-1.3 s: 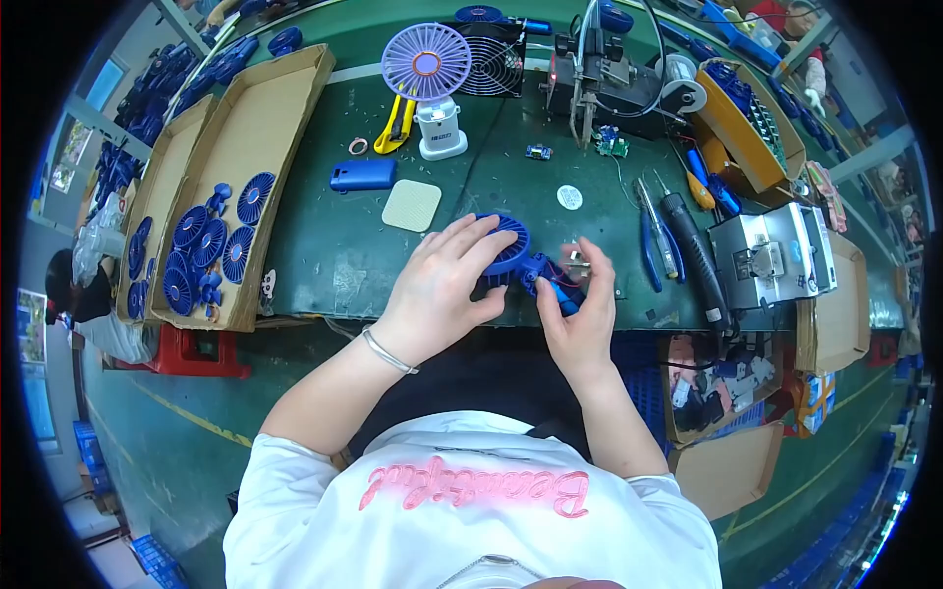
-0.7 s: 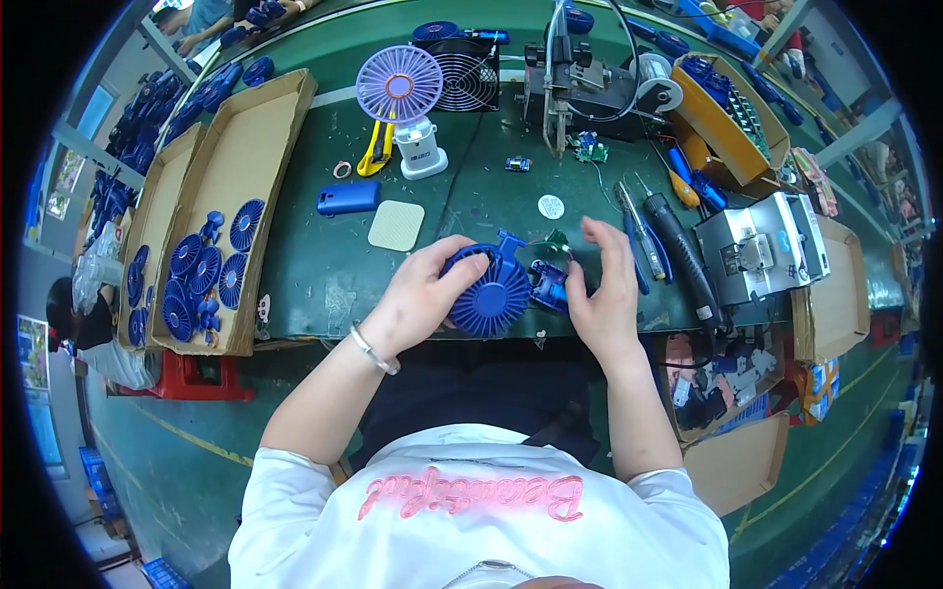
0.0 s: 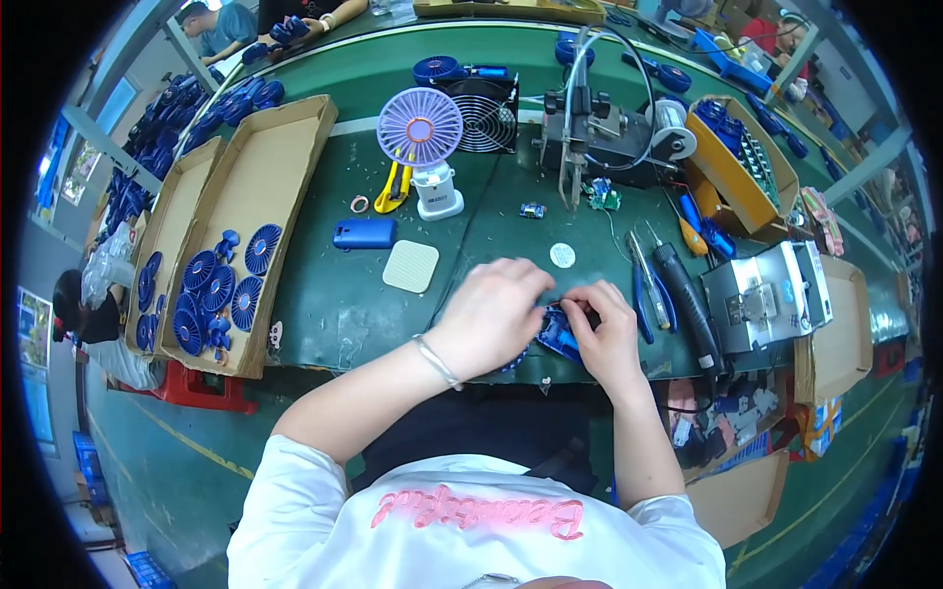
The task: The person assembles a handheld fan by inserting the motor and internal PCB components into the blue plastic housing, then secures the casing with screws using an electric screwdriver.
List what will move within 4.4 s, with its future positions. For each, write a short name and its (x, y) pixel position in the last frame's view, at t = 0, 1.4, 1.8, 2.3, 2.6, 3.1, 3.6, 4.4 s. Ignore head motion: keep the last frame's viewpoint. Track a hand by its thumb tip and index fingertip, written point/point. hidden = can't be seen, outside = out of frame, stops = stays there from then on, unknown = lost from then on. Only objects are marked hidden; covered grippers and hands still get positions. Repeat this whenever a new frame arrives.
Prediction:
blue handheld fan with open handle: (533, 339) (508, 329) (508, 329) (508, 329) (543, 327) (526, 325) (538, 303) (543, 303)
small green circuit board: hidden (552, 259) (562, 254) (594, 270) (593, 277) (601, 253) (584, 223) (581, 221)
blue handheld fan with orange-ringed hub: (448, 71) (410, 76) (389, 90) (338, 171) stops
left hand: (538, 310)/(543, 289) (403, 73)/(368, 74) (377, 87)/(357, 92) (372, 232)/(359, 207) (564, 311)/(563, 297) (570, 276)/(567, 277) (558, 233)/(558, 235) (558, 227)/(552, 229)
right hand: (570, 305)/(572, 300) (575, 324)/(574, 315) (571, 322)/(572, 312) (581, 315)/(583, 306) (591, 302)/(595, 282) (584, 262)/(587, 249) (591, 258)/(596, 248) (596, 259)/(600, 251)

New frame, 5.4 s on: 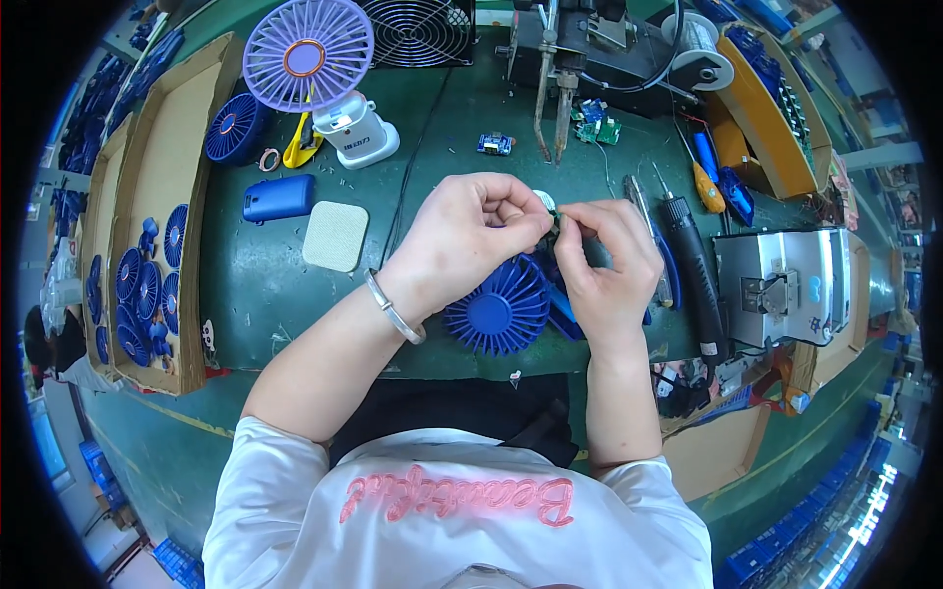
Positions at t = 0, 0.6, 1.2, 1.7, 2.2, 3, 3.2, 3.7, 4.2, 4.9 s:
blue handheld fan with open handle: (507, 303) (514, 312) (516, 282) (514, 284) (505, 303) (507, 300) (506, 299) (509, 291) (511, 283) (516, 273)
small green circuit board: (554, 224) (559, 224) (543, 202) (548, 202) (549, 211) (555, 221) (565, 215) (562, 204) (563, 195) (565, 180)
left hand: (542, 225)/(540, 220) (553, 239)/(550, 236) (539, 181)/(536, 184) (540, 188)/(538, 193) (545, 222)/(544, 223) (543, 215)/(540, 220) (537, 218)/(535, 223) (543, 205)/(541, 208) (541, 195)/(537, 195) (542, 179)/(539, 181)
right hand: (569, 225)/(572, 215) (660, 211)/(656, 209) (593, 208)/(590, 210) (588, 212)/(589, 212) (571, 223)/(573, 212) (559, 232)/(574, 193) (568, 224)/(576, 195) (569, 217)/(570, 191) (567, 212)/(574, 178) (566, 198)/(577, 166)

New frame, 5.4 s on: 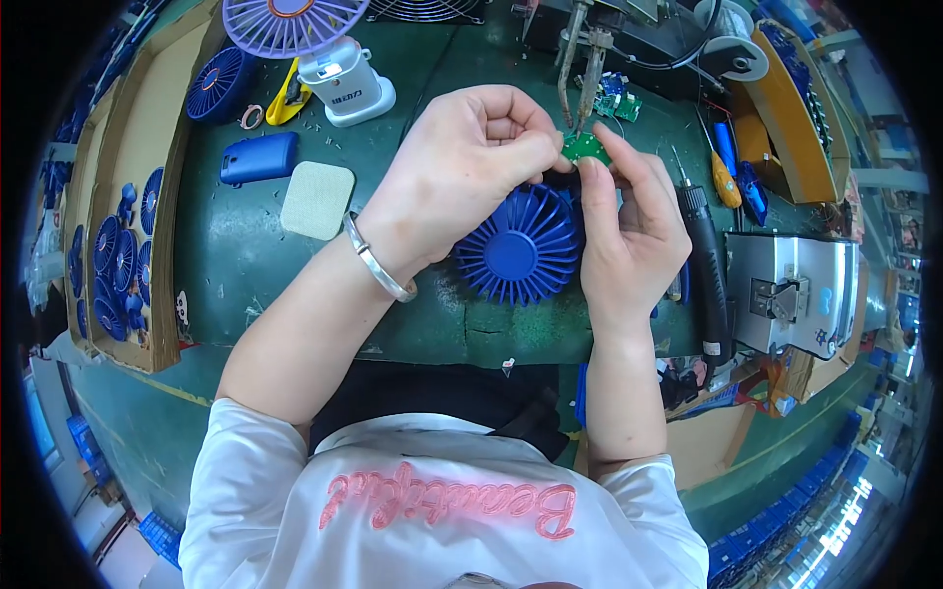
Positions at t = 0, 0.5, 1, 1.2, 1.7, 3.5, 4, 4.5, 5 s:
blue handheld fan with open handle: (517, 247) (520, 243) (524, 243) (523, 238) (548, 251) (520, 259) (520, 259) (543, 268) (542, 264)
small green circuit board: (585, 147) (588, 145) (590, 149) (585, 145) (584, 176) (599, 172) (586, 197) (584, 183) (564, 179)
left hand: (559, 144)/(557, 142) (559, 142)/(557, 140) (558, 148)/(559, 145) (557, 145)/(558, 143) (540, 213)/(528, 164) (88, 198)/(46, 218) (533, 210)/(535, 181) (554, 180)/(539, 178) (546, 166)/(535, 169)
right hand: (587, 167)/(602, 131) (588, 166)/(604, 130) (590, 167)/(607, 133) (588, 163)/(599, 131) (600, 175)/(596, 158) (582, 189)/(604, 155) (580, 221)/(598, 181) (606, 171)/(613, 173) (624, 148)/(626, 142)

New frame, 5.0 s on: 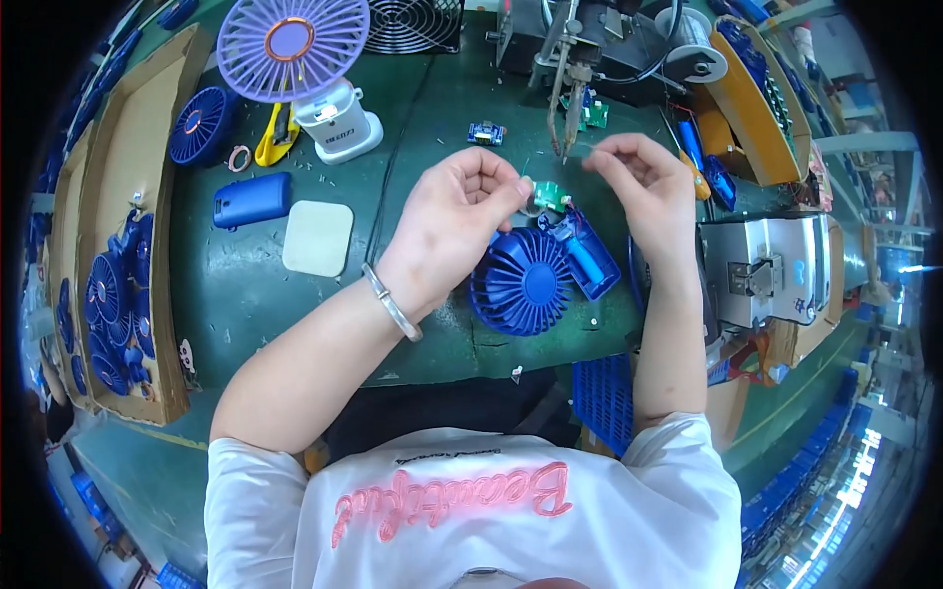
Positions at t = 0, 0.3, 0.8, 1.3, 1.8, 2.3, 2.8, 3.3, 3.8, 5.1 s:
blue handheld fan with open handle: (535, 275) (532, 271) (532, 272) (532, 270) (520, 276) (512, 272) (521, 262) (526, 264) (523, 261) (523, 242)
small green circuit board: (550, 196) (548, 192) (546, 200) (541, 202) (539, 207) (552, 199) (565, 179) (560, 173) (565, 182) (570, 164)
left hand: (532, 187)/(522, 189) (524, 172)/(517, 179) (522, 190)/(520, 196) (518, 191)/(518, 197) (510, 197)/(507, 206) (512, 196)/(512, 200) (529, 189)/(526, 191) (545, 190)/(539, 194) (542, 184)/(537, 186) (546, 162)/(542, 164)
right hand: (600, 159)/(600, 153) (592, 179)/(593, 170) (593, 177)/(599, 173) (587, 175)/(594, 171) (564, 174)/(582, 131) (543, 220)/(546, 173) (561, 198)/(561, 170) (572, 197)/(567, 160) (570, 202)/(577, 168) (571, 186)/(584, 149)

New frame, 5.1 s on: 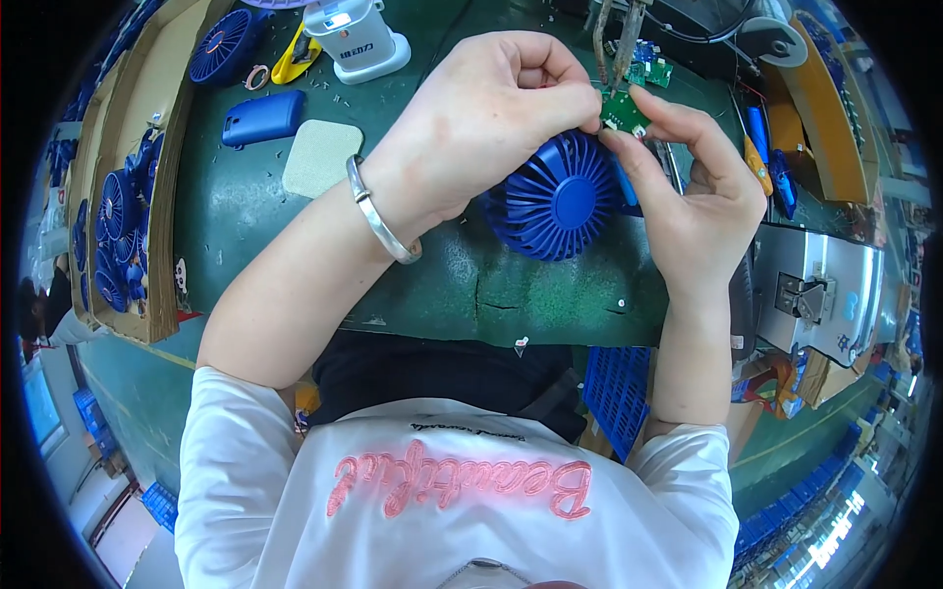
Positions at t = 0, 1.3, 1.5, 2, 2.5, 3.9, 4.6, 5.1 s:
blue handheld fan with open handle: (557, 196) (561, 201) (563, 211) (570, 214) (570, 206) (564, 239) (560, 244) (566, 213)
small green circuit board: (623, 112) (626, 120) (622, 126) (632, 129) (638, 123) (623, 155) (619, 156) (630, 122)
left hand: (595, 103)/(590, 108) (596, 109)/(593, 112) (591, 124)/(590, 128) (597, 129)/(589, 131) (602, 117)/(599, 122) (584, 158)/(587, 156) (589, 149)/(582, 155) (601, 112)/(591, 117)
right hand: (621, 138)/(641, 96) (621, 145)/(642, 102) (616, 151)/(633, 110) (620, 155)/(639, 112) (625, 150)/(645, 105) (625, 178)/(637, 135) (624, 184)/(629, 137) (629, 152)/(645, 104)

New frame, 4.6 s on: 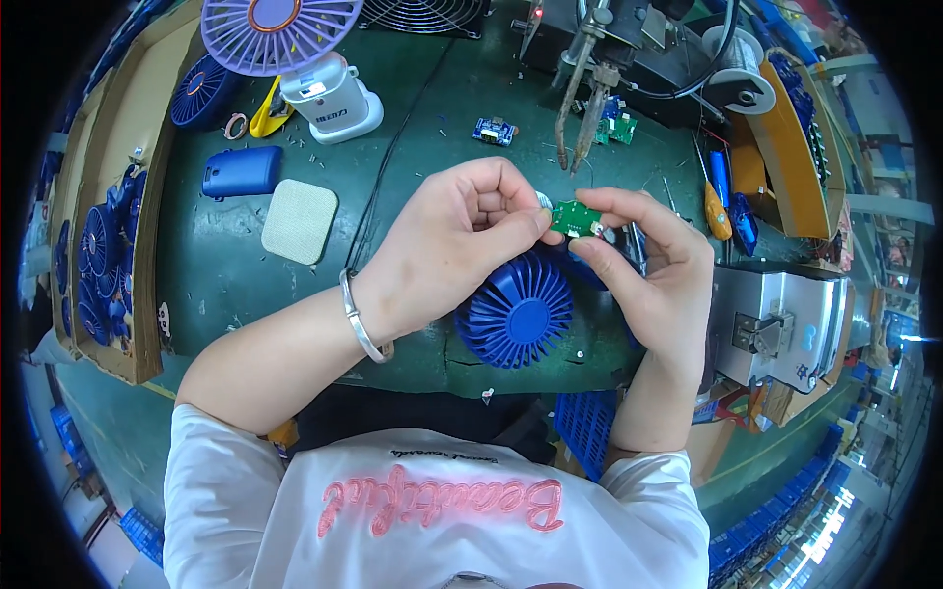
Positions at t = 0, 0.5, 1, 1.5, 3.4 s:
blue handheld fan with open handle: (519, 306) (524, 278) stops
small green circuit board: (576, 219) (587, 186) (589, 186) (585, 190) (576, 198)
left hand: (546, 216)/(540, 221) (559, 181)/(550, 184) (559, 182)/(550, 181) (555, 185)/(546, 181) (545, 188)/(540, 194)
right hand: (580, 245)/(586, 201) (585, 215)/(602, 168) (585, 213)/(603, 166) (582, 216)/(601, 170) (577, 220)/(592, 179)

